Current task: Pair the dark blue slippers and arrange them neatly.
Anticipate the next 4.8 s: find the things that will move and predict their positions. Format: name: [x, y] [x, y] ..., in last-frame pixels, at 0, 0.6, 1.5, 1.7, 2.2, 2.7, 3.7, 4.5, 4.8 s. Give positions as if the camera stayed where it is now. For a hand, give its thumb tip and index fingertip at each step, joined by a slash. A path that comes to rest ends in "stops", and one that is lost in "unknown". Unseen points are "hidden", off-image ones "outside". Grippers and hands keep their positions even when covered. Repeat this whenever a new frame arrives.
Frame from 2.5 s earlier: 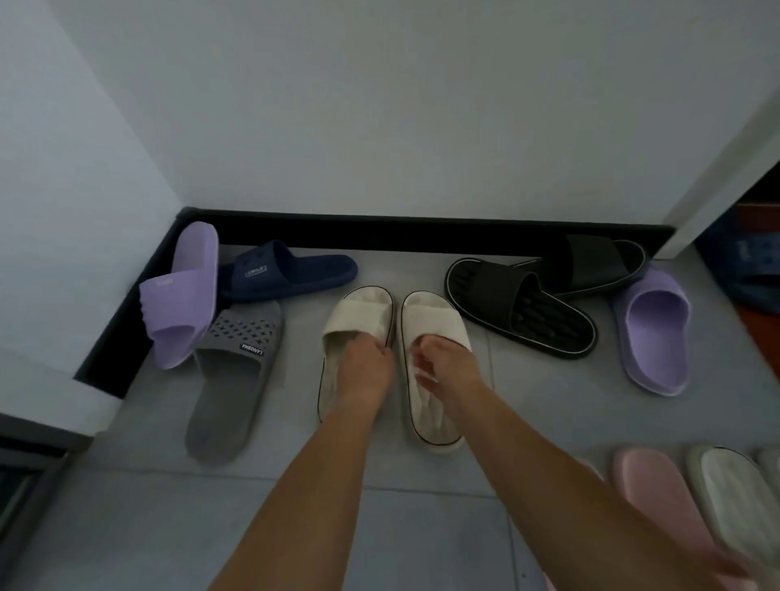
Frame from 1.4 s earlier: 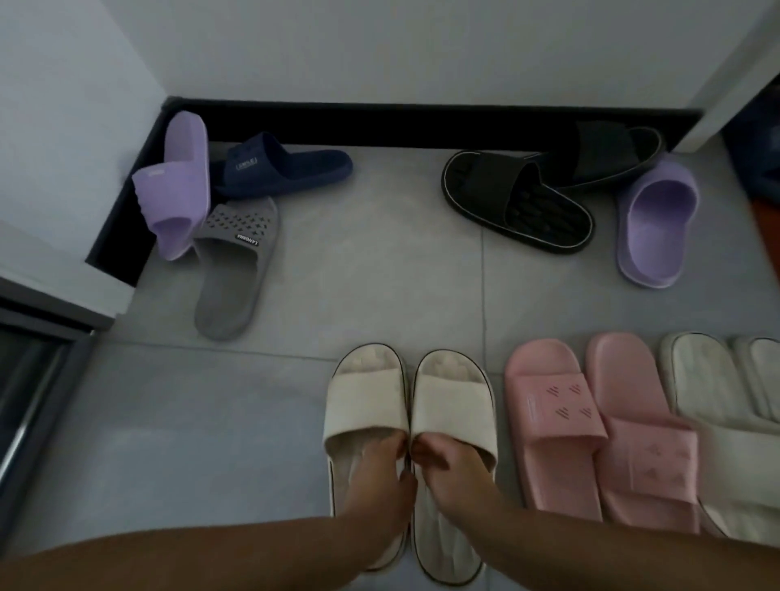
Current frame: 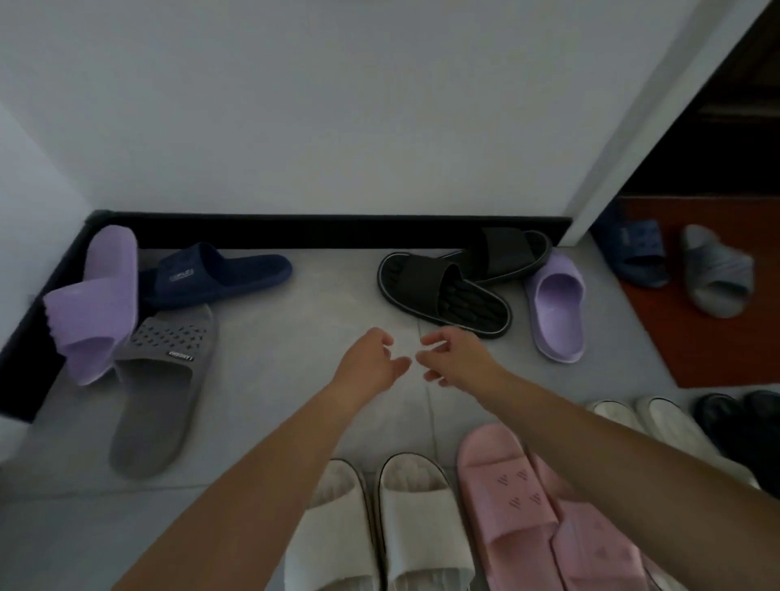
black slipper with white trim: [444, 294] [444, 294] [411, 308] [391, 302] [372, 327] [227, 434] outside [110, 545] [110, 545]
black slipper with white trim: [494, 257] [494, 257] [490, 259] [487, 292] [440, 332] [305, 428] outside hidden hidden
left hand: [409, 355]/[389, 338] [454, 306]/[432, 291] [396, 289]/[382, 248] [376, 283]/[377, 238] [368, 318]/[370, 261] [205, 408]/[211, 332] outside/[63, 588] [130, 325]/[110, 313] [148, 332]/[137, 324]
right hand: [416, 353]/[421, 343] [478, 322]/[481, 322] [509, 250]/[516, 260] [512, 254]/[511, 281] [441, 273]/[460, 297] [304, 327]/[346, 349] outside/[98, 567] [196, 338]/[201, 317] [177, 296]/[183, 273]

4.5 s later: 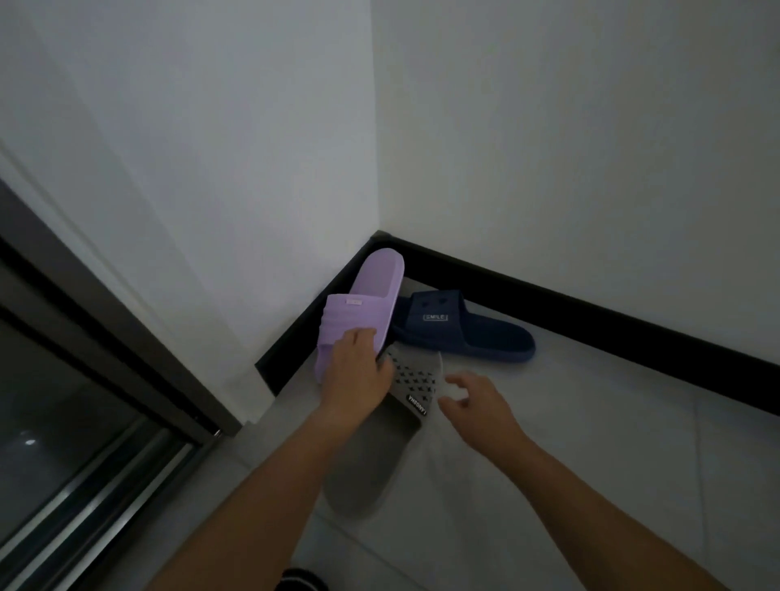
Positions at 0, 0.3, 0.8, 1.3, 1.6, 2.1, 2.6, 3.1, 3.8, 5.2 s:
dark blue slipper: [461, 328] [461, 328] [463, 365] [677, 471] outside outside outside outside outside hidden
left hand: [386, 352]/[373, 332] [391, 363]/[382, 349] [430, 350]/[416, 330] [667, 413]/[643, 411] outside outside outside outside outside unknown
right hand: [438, 395]/[444, 371] [427, 338]/[435, 316] [459, 374]/[459, 368] [693, 507]/[714, 527] outside outside outside outside outside unknown

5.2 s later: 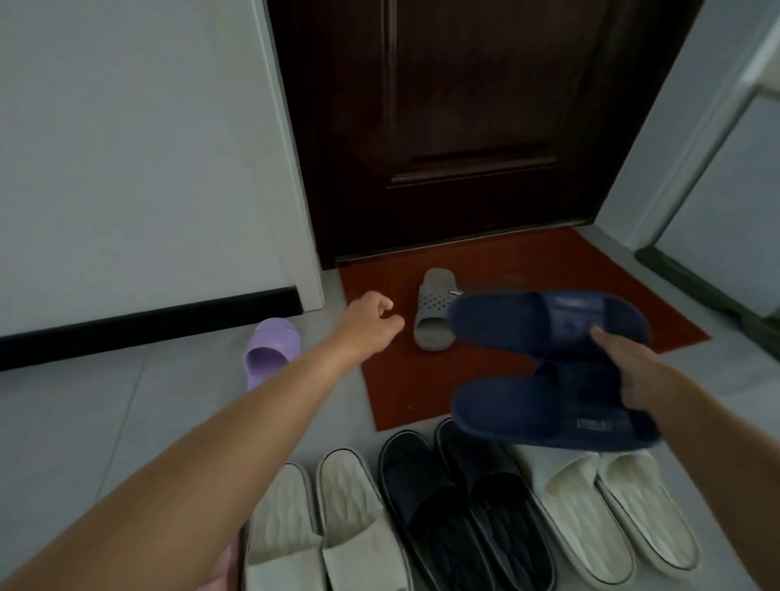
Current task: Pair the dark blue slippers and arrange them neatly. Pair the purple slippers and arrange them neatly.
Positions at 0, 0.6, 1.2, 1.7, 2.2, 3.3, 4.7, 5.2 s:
dark blue slipper: [551, 324] [668, 341] outside [736, 377] hidden hidden hidden hidden
dark blue slipper: [555, 411] [621, 417] [704, 438] [700, 434] hidden hidden hidden hidden
purple slipper: [271, 355] [271, 355] [271, 355] [271, 355] [271, 355] [271, 355] [99, 434] outside
left hand: [397, 318]/[390, 304] [673, 354]/[642, 336] [706, 438]/[686, 413] [479, 383]/[469, 379] [297, 416]/[283, 405] [124, 450]/[130, 430] outside outside
right hand: [579, 324]/[579, 344] [688, 365]/[666, 390] [758, 437]/outside [504, 360]/[510, 363] [361, 392]/[367, 394] [227, 457]/[238, 446] [116, 438]/[134, 434] outside

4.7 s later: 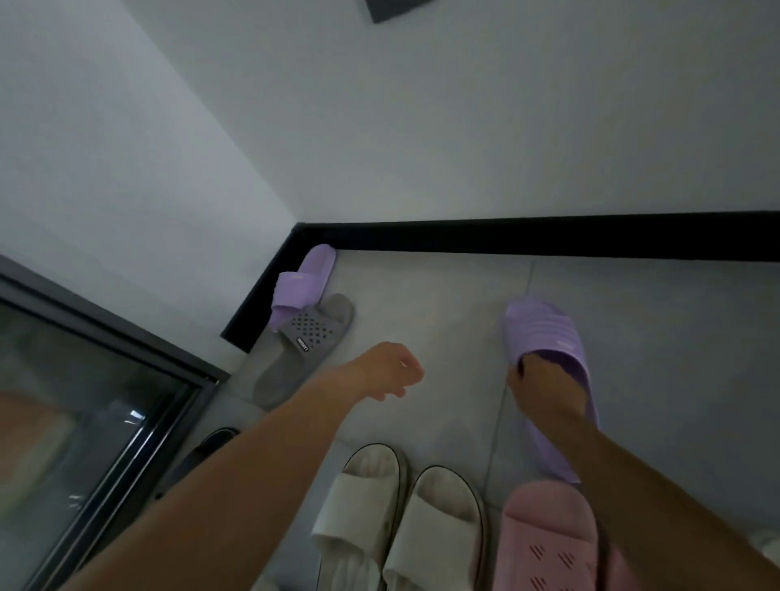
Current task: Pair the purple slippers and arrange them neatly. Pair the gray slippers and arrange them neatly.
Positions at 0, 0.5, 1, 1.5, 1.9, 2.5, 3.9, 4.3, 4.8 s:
purple slipper: [551, 380] [448, 336] [376, 324] [445, 309] [475, 353] [469, 354] [504, 356] stops
purple slipper: [301, 286] [301, 286] [298, 289] [330, 251] [388, 349] [400, 366] [440, 340] stops
left hand: [422, 370]/[418, 371] [378, 305]/[380, 300] [307, 286]/[305, 272] [315, 268]/[309, 258] [375, 324]/[380, 329] [380, 368]/[381, 373] [394, 350]/[398, 336] [307, 346]/[301, 343] [325, 311]/[320, 317]
right hand: [517, 364]/[527, 363] [420, 324]/[419, 338] [341, 321]/[348, 331] [404, 309]/[396, 322] [435, 343]/[429, 357] [429, 344]/[428, 359] [448, 358]/[460, 354] [374, 363]/[388, 351] [328, 333]/[343, 301]

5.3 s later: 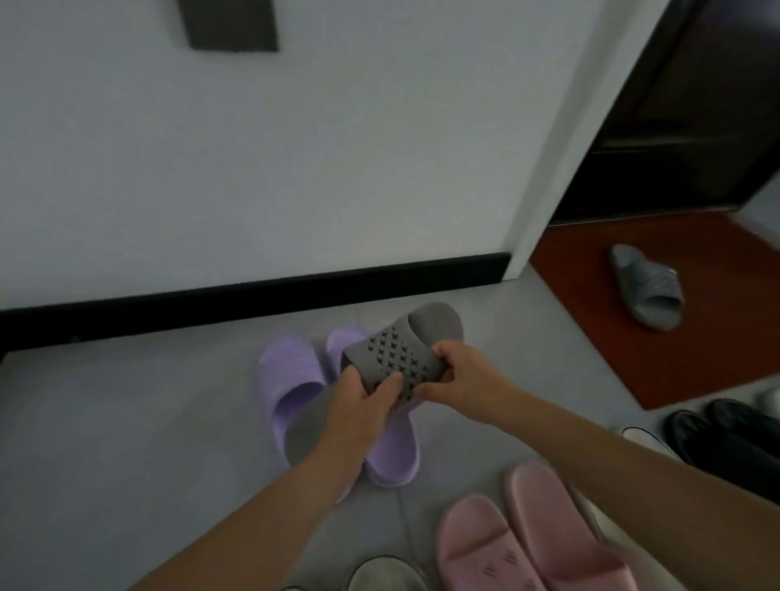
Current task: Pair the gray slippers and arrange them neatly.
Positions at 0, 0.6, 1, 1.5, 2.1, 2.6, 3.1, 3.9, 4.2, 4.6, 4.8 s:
gray perforated slipper: [375, 380] [632, 336] [616, 337] [587, 343] [543, 375] [573, 359] [566, 375] [532, 365] [492, 499] outside outside
gray perforated slipper: [647, 286] [647, 286] [647, 286] [593, 319] [564, 342] [518, 316] [500, 362] [469, 337] [403, 505] outside outside
left hand: [395, 377]/[388, 364] [637, 328]/[618, 322] [601, 337]/[600, 335] [570, 348]/[575, 343] [559, 334]/[549, 349] [534, 323]/[517, 327] [529, 370]/[528, 375] [508, 334]/[484, 319] [456, 458]/[412, 470] outside outside
right hand: [411, 389]/[424, 367] [684, 302]/[683, 328] [639, 309]/[640, 287] [617, 331]/[622, 330] [587, 370]/[594, 374] [614, 307]/[598, 307] [586, 333]/[571, 331] [547, 337]/[537, 335] [489, 432]/[474, 430] outside outside

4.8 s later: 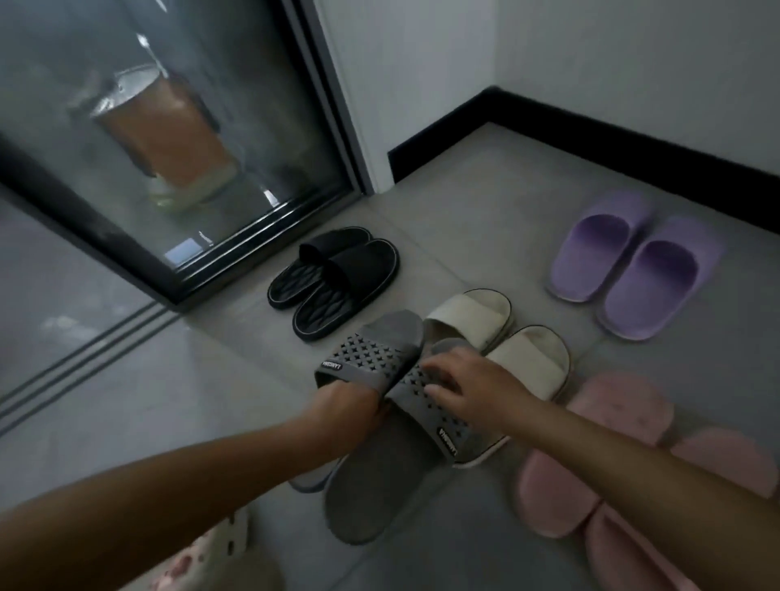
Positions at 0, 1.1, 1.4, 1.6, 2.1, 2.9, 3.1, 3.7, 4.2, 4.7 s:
black slipper with white trim: [316, 266] [316, 266] [316, 266] [316, 266] [319, 235] stops
black slipper with white trim: [346, 289] [346, 289] [346, 289] [346, 289] [352, 261] stops
gray perforated slipper: [402, 441] [333, 424] [333, 424] [333, 424] [333, 424] [333, 424] [335, 422] [380, 338] [395, 331] [398, 329]
gray perforated slipper: [356, 388] [307, 385] [307, 385] [307, 385] [307, 385] [307, 385] [311, 376] [346, 314] [366, 302] [372, 297]
left hand: [394, 396]/[392, 372] [320, 340]/[303, 334] [333, 304]/[324, 297] [338, 276]/[325, 267] [335, 242]/[329, 242] [295, 401]/[288, 399] [321, 399]/[332, 379] [366, 320]/[351, 324] [383, 311]/[372, 315] [389, 309]/[375, 311]
right hand: [422, 384]/[416, 358] [338, 338]/[350, 330] [339, 337]/[360, 343] [335, 332]/[354, 340] [340, 337]/[352, 345] [341, 346]/[344, 350] [341, 345]/[344, 353] [394, 273]/[410, 274] [444, 306]/[462, 301] [476, 339]/[467, 312]

